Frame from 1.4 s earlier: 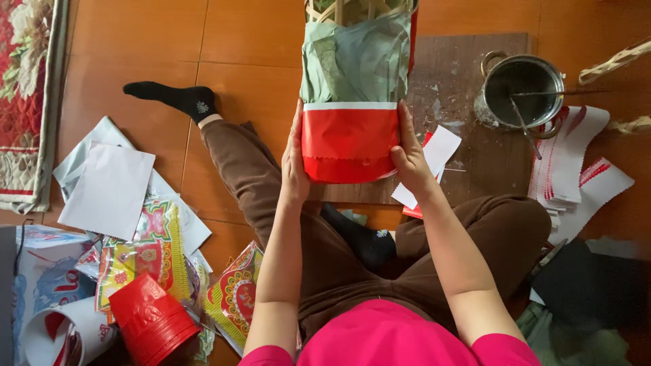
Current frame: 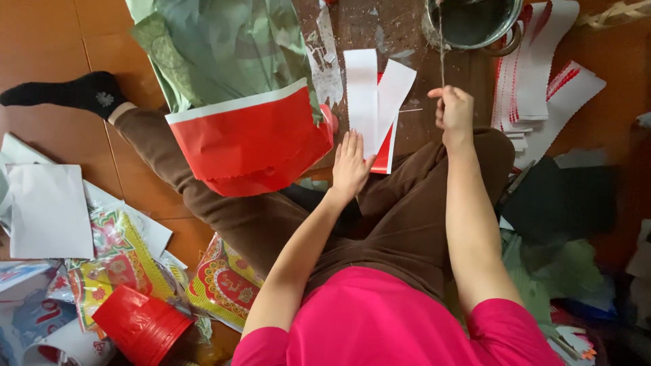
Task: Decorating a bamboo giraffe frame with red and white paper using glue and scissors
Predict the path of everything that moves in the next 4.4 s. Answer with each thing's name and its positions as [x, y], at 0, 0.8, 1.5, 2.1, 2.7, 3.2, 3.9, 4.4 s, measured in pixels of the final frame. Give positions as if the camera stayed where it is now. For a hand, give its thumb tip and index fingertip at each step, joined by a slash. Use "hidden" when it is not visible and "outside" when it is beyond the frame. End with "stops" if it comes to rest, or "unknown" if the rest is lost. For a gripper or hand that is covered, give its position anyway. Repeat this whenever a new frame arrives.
thin glue brush: [441, 56] [387, 135] [385, 136] [383, 68] [460, 45] [465, 88] stops
red and white paper strip: [361, 100] [361, 100] [361, 100] [361, 100] [361, 107] [352, 121] [195, 62] [210, 64]
left hand: [377, 157]/[360, 136] [354, 151]/[364, 134] [365, 157]/[362, 134] [371, 160]/[360, 133] [361, 158]/[364, 142] [353, 131]/[360, 133] [93, 105]/[117, 117] [161, 74]/[183, 98]
right hand: [445, 89]/[430, 92] [411, 160]/[400, 148] [412, 157]/[401, 148] [398, 96]/[388, 89] [458, 67]/[443, 63] [400, 121]/[391, 92] [310, 25]/[304, 41] [267, 57]/[276, 82]

